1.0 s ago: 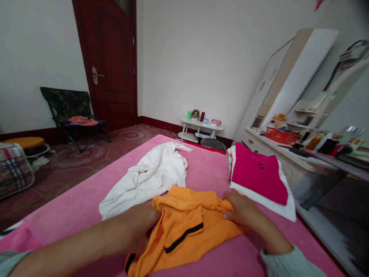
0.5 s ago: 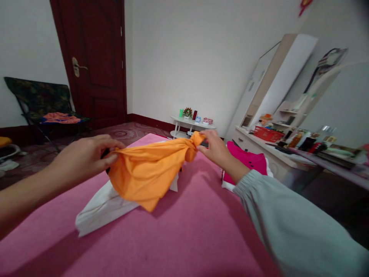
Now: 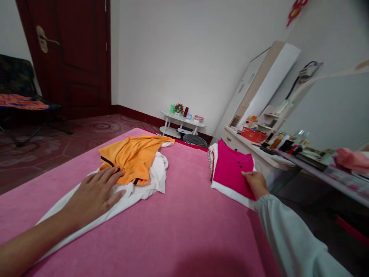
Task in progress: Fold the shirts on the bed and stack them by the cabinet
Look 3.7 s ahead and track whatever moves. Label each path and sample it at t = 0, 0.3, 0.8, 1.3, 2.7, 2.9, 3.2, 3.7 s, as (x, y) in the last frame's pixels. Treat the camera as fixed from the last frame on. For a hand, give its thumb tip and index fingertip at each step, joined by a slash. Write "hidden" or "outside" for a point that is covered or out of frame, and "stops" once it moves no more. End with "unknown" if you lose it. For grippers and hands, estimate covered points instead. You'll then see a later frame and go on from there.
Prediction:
magenta shirt: (234, 169) (234, 165) (169, 232) (172, 234) (160, 261) (137, 197) (134, 131) (121, 149)
white shirt with blue lettering: (234, 195) (234, 195) (234, 195) (234, 195) (234, 195) (234, 195) (234, 195) (231, 173)
left hand: (123, 190)/(123, 175) (123, 188)/(123, 174) (149, 212)/(159, 193) (122, 239)/(130, 232) outside/(100, 265) (72, 199)/(89, 185) (115, 166)/(112, 157) (121, 181)/(120, 168)
right hand: (243, 172)/(246, 175) (239, 158)/(239, 162) (189, 210)/(180, 201) (223, 193)/(223, 192) (226, 230)/(220, 231) (210, 162)/(207, 161) (223, 147)/(222, 142) (244, 174)/(245, 178)

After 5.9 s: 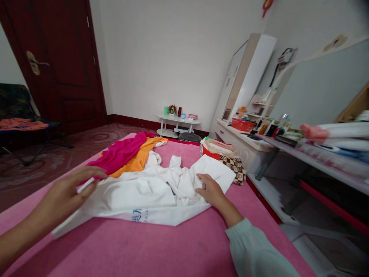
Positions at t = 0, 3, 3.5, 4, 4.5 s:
white shirt with blue lettering: (159, 194) (163, 204) (129, 133) (121, 149) (121, 149)
brown checkered shirt with red and beige panels: (225, 158) (225, 158) (225, 158) (208, 163) (182, 170)
left hand: (107, 185)/(115, 180) (117, 264)/(136, 235) (92, 141)/(95, 127) (132, 175)/(133, 165) (127, 166)/(129, 159)

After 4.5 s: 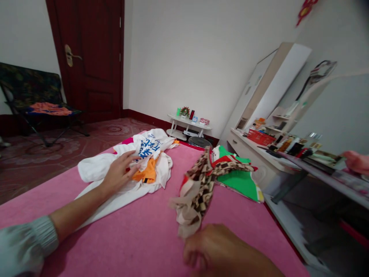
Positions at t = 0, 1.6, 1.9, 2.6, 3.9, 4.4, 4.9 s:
brown checkered shirt with red and beige panels: (202, 185) (190, 220) (155, 139) (145, 150) stops
green shirt: (238, 180) (238, 180) (238, 180) (233, 170) (215, 177) (200, 198) (207, 202)
left hand: (140, 166)/(142, 160) (161, 229)/(167, 223) (133, 138)/(137, 129) (142, 168)/(145, 159) (164, 183)/(168, 182) unknown

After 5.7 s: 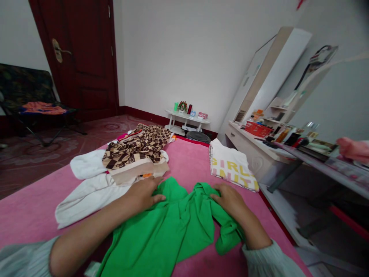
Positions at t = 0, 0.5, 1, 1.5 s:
green shirt: (170, 227) (178, 176) (180, 184) (184, 203)
left hand: (160, 200)/(162, 185) (121, 132)/(119, 131) (137, 139)/(136, 142) (160, 220)/(164, 206)
right hand: (213, 193)/(213, 188) (248, 166)/(248, 164) (261, 166)/(260, 160) unknown

